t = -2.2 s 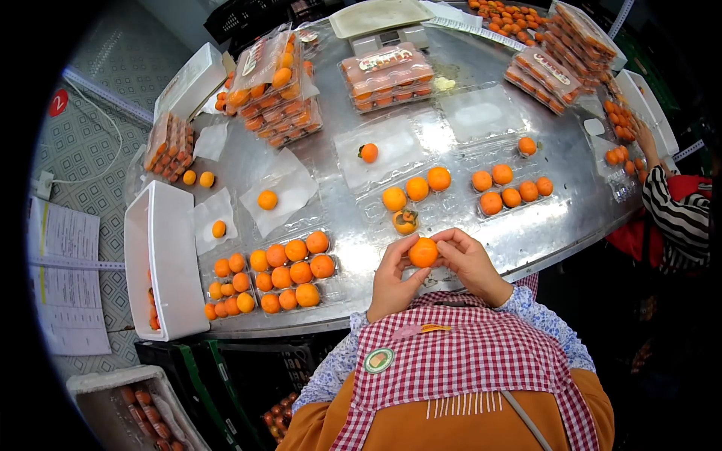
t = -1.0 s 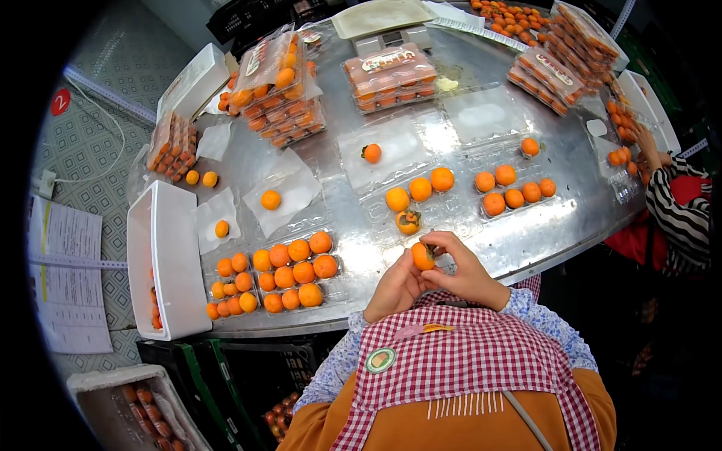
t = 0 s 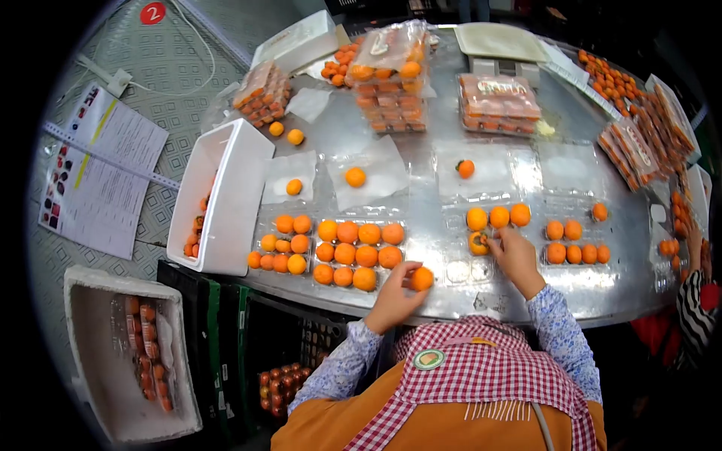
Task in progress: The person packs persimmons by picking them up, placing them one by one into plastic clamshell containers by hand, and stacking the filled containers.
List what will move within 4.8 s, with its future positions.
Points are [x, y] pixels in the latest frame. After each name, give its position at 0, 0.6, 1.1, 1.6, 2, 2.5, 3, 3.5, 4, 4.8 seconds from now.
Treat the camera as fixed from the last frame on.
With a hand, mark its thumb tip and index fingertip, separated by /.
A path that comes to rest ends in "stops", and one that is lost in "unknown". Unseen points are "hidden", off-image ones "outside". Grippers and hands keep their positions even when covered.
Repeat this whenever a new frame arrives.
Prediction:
orange persimmon: [421, 278] hidden hidden [388, 282] stops
yellow-orange persimmon with stem: [478, 242] [482, 248] [483, 256] [478, 284] [486, 281] hidden hidden hidden hidden hidden
left hand: [426, 292]/[420, 266] [399, 295]/[395, 288] [413, 288]/[417, 273] [482, 291]/[480, 259] [476, 286]/[481, 263] [535, 305]/[541, 275] unknown
right hand: [488, 244]/[498, 240] [485, 242]/[491, 244] [489, 251]/[493, 253] [494, 280]/[487, 283] [502, 280]/[494, 280] [502, 297]/[502, 289] unknown

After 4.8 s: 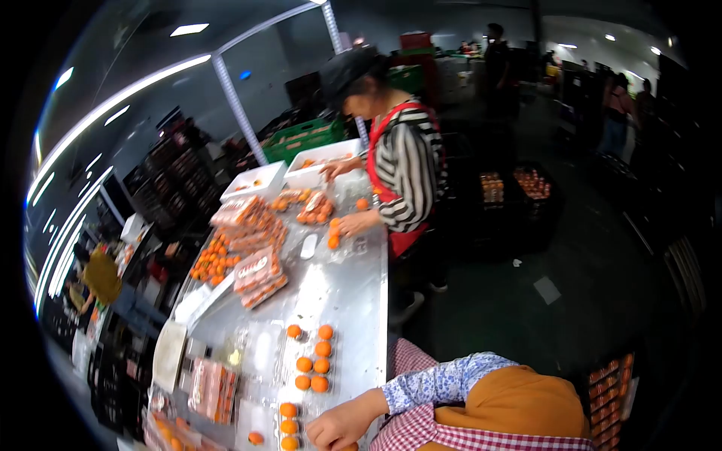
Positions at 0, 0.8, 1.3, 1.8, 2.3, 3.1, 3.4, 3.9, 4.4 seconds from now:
yellow-orange persimmon: [290, 443] [290, 443] [290, 443] [290, 443] [290, 443] [290, 443] [290, 443] [288, 442] [270, 445]
left hand: [347, 424]/[331, 405] outside/[278, 448] outside outside outside unknown
right hand: outside/[334, 448] outside/[293, 447] outside outside outside outside outside [292, 445]/[272, 445] outside/[253, 444]

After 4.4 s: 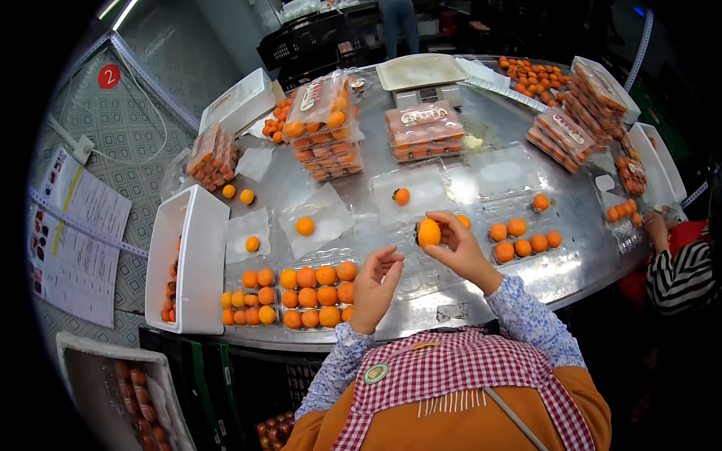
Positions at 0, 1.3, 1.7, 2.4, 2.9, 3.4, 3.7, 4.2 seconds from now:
yellow-orange persimmon: [428, 232] [432, 270] [436, 273] [429, 274] [432, 270] [426, 313] [432, 316] [440, 312]
left hand: [399, 267]/[396, 250] [415, 271]/[441, 261] [416, 273]/[441, 266] [423, 289]/[416, 254] [417, 279]/[414, 256] [383, 336]/[381, 344] [373, 350]/[378, 354] [362, 356]/[364, 358]
right hand: [426, 252]/[428, 218] [438, 288]/[446, 256] [451, 262]/[446, 253] [431, 291]/[439, 252] [435, 286]/[443, 260] [425, 311]/[432, 305] [430, 314]/[441, 306] [462, 322]/[466, 318]

